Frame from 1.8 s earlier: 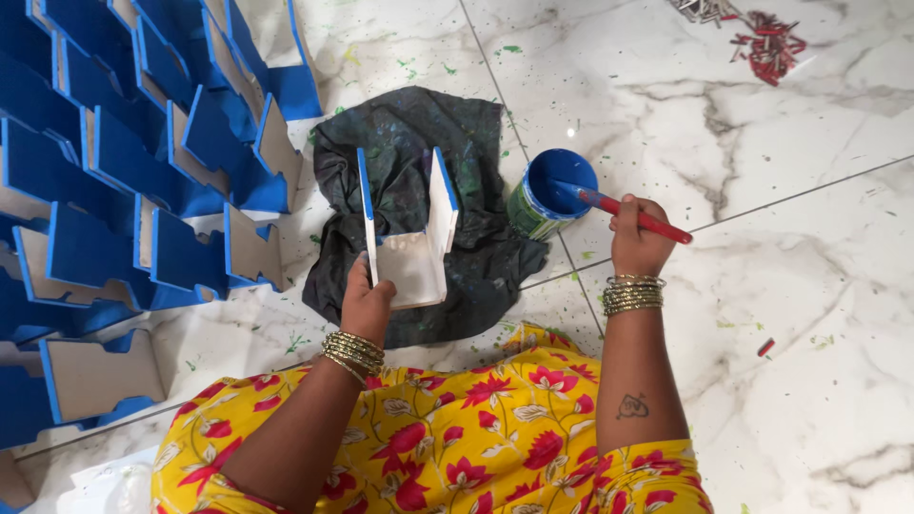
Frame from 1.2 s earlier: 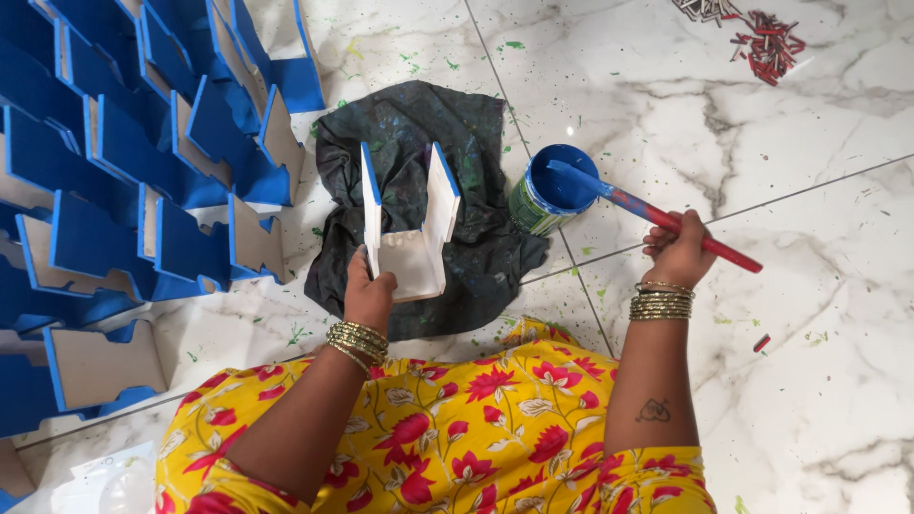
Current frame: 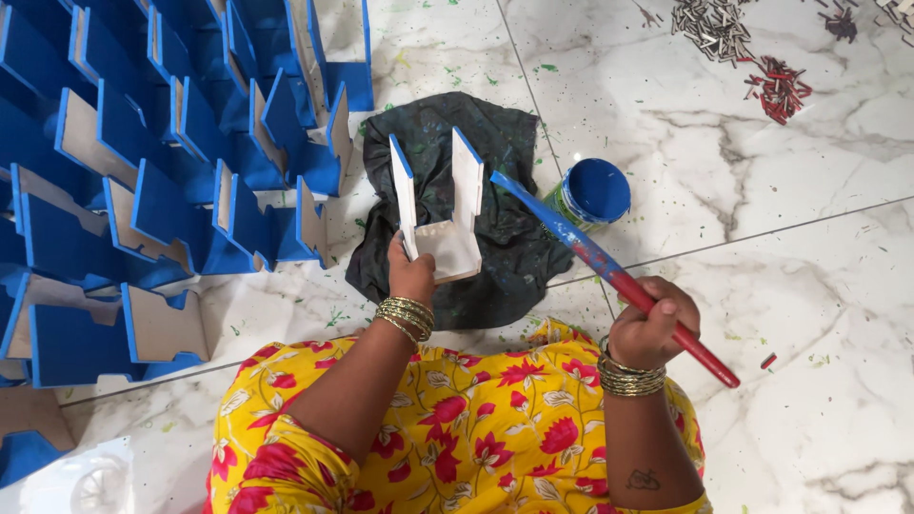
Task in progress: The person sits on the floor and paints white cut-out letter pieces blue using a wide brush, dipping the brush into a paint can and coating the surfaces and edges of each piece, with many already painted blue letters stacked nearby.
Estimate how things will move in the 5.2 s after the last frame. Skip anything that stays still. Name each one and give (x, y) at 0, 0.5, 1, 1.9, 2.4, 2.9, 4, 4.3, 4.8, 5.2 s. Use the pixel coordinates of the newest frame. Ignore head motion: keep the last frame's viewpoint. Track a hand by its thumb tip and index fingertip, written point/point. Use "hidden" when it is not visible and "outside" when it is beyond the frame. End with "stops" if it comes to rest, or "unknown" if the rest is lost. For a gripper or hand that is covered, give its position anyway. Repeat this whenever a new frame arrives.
red-handled paintbrush: (617, 278) (601, 287) (593, 284) (595, 304) (593, 295) (603, 282) (598, 290) stops
right hand: (671, 303)/(652, 293) (641, 309)/(628, 296) (627, 309)/(621, 294) (619, 315)/(614, 305) (624, 309)/(619, 300) (638, 302)/(628, 290) (629, 301)/(620, 293) (624, 297)/(617, 291) (632, 301)/(623, 293) (633, 305)/(623, 294)

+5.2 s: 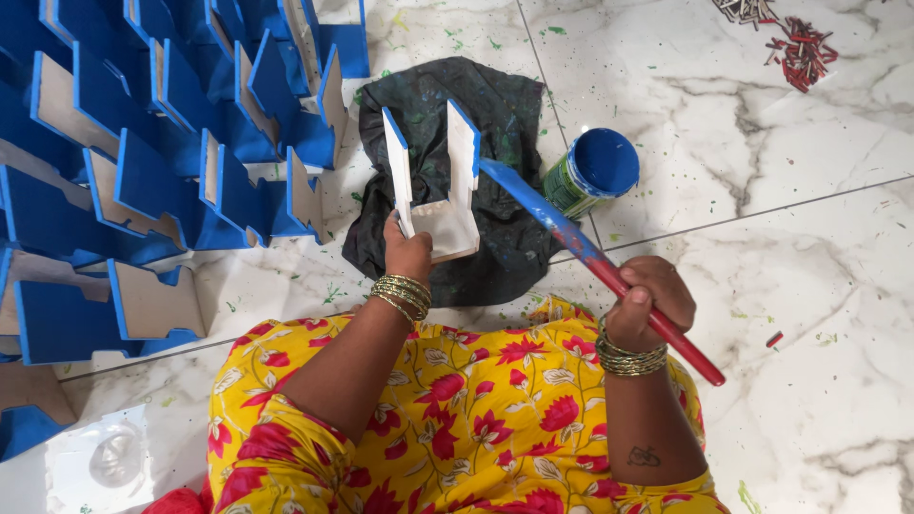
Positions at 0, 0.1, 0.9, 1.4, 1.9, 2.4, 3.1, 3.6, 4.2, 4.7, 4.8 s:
red-handled paintbrush: (603, 268) (594, 270) (586, 273) (603, 269) (601, 275) (577, 278) (590, 262) (577, 275) (576, 267) (580, 264) (590, 270)
left hand: (429, 237)/(403, 205) (428, 238)/(402, 208) (427, 240)/(403, 209) (425, 239)/(398, 211) (426, 240)/(401, 210) (434, 243)/(431, 229) (438, 246)/(442, 244) (438, 245)/(442, 240) (441, 249)/(440, 238) stops
right hand: (637, 283)/(627, 271) (628, 288)/(620, 277) (614, 283)/(609, 276) (623, 274)/(618, 270) (629, 283)/(619, 274) (600, 284)/(595, 277) (610, 270)/(606, 264) (601, 276)/(595, 271) (592, 269)/(588, 267) (593, 262)/(590, 263) (602, 263)/(598, 264)

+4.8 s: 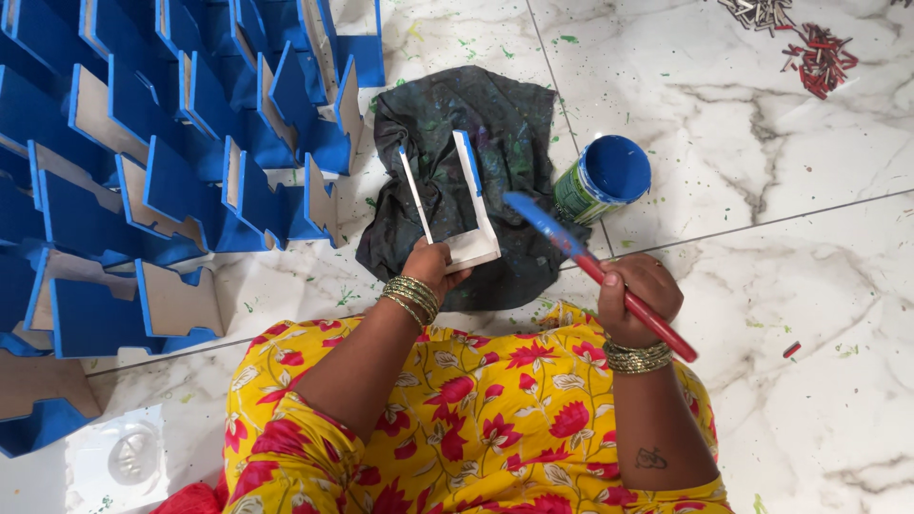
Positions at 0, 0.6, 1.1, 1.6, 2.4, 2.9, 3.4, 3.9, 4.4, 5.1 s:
white U-shaped piece with blue edges: (451, 211) (453, 211) (453, 209) (451, 206) (450, 205) (451, 206) (451, 204) (463, 204) (476, 194) (476, 196)
red-handled paintbrush: (601, 276) (593, 273) (601, 263) (607, 274) (605, 276) (599, 269) (627, 264) (649, 265) (640, 269) (685, 226)
left hand: (447, 250)/(446, 240) (448, 251)/(439, 229) (447, 250)/(436, 223) (448, 250)/(437, 222) (447, 249)/(434, 221) (446, 250)/(431, 221) (447, 249)/(433, 219) (450, 249)/(425, 213) (455, 245)/(422, 204) (454, 245)/(422, 206)
right hand: (613, 269)/(609, 270) (612, 271)/(607, 270) (623, 261)/(616, 259) (626, 271)/(620, 270) (627, 271)/(619, 270) (617, 265)/(611, 267) (644, 254)/(635, 253) (678, 254)/(663, 257) (671, 259)/(656, 261) (700, 216)/(697, 218)

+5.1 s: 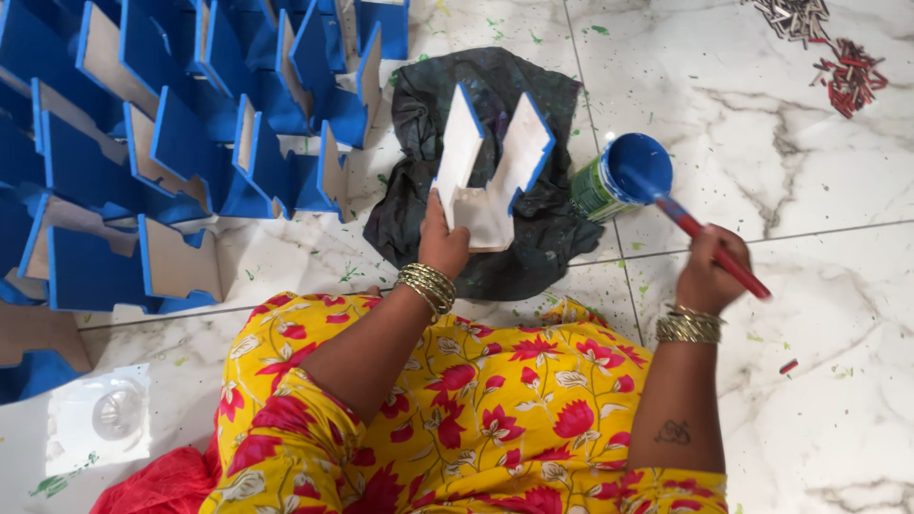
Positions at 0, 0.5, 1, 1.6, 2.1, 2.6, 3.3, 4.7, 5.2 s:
white U-shaped piece with blue edges: (487, 183) (453, 192) (440, 196) (456, 165) (446, 113) (465, 104) (465, 102) (442, 122) (432, 126)
red-handled paintbrush: (695, 233) (647, 204) (713, 237) (725, 236) (675, 219) (620, 264) (617, 275) (609, 275) (604, 273)
left hand: (460, 230)/(430, 188) (434, 238)/(415, 196) (424, 241)/(412, 196) (443, 215)/(414, 177) (439, 182)/(391, 148) (449, 184)/(394, 137) (449, 187)/(395, 141) (440, 186)/(389, 148) (441, 186)/(399, 155)
right hand: (712, 225)/(708, 226) (644, 194)/(649, 196) (740, 232)/(730, 235) (744, 234)/(742, 235) (742, 250)/(708, 240) (644, 288)/(644, 272) (636, 289)/(636, 272) (629, 291)/(630, 276) (625, 293)/(624, 276)

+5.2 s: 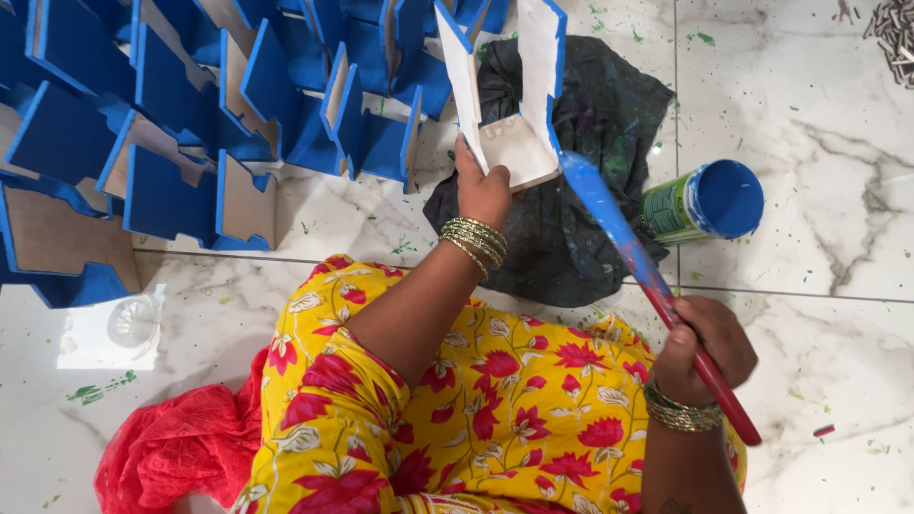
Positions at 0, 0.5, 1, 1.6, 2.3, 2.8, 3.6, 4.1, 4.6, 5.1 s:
white U-shaped piece with blue edges: (506, 107) (521, 106) (518, 103) (502, 110) (498, 112) (530, 102) (531, 102) (498, 106) (492, 114) (492, 115)
red-handled paintbrush: (661, 297) (654, 302) (674, 313) (666, 293) (660, 286) (656, 312) (657, 313) (638, 304) (638, 298) (662, 308)
right hand: (681, 322)/(682, 304) (675, 318)/(674, 305) (692, 322)/(690, 307) (698, 313)/(693, 296) (686, 312)/(681, 296) (673, 321)/(671, 309) (673, 326)/(670, 313) (653, 320)/(653, 308) (654, 314)/(655, 303) (672, 314)/(673, 305)

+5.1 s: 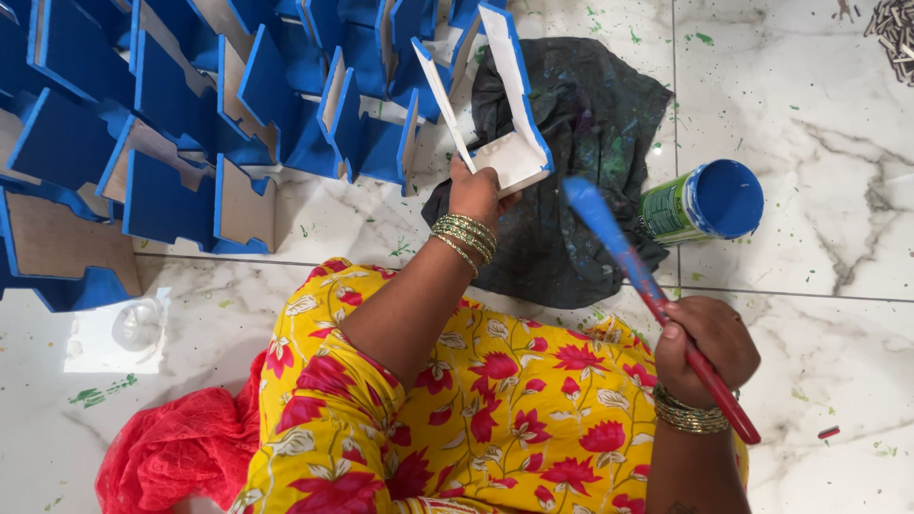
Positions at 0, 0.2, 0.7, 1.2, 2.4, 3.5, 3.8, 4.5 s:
white U-shaped piece with blue edges: (491, 117) (490, 120) (484, 121) (516, 105) (505, 104) (499, 94) (460, 127) (484, 133)
red-handled paintbrush: (661, 308) (635, 298) (664, 308) (756, 278) (732, 267) (727, 262) (702, 247) (755, 266)
left hand: (493, 176)/(460, 150) (493, 179)/(459, 151) (487, 180)/(458, 151) (493, 180)/(478, 133) (446, 136)/(492, 123) (442, 146)/(484, 128) (415, 187)/(449, 160) (438, 171)/(467, 158)
right hand: (671, 315)/(673, 306) (652, 316)/(654, 307) (674, 312)/(670, 303) (805, 312)/(790, 298) (781, 293)/(760, 283) (744, 263)/(737, 263) (708, 238)/(706, 238) (792, 278)/(773, 275)

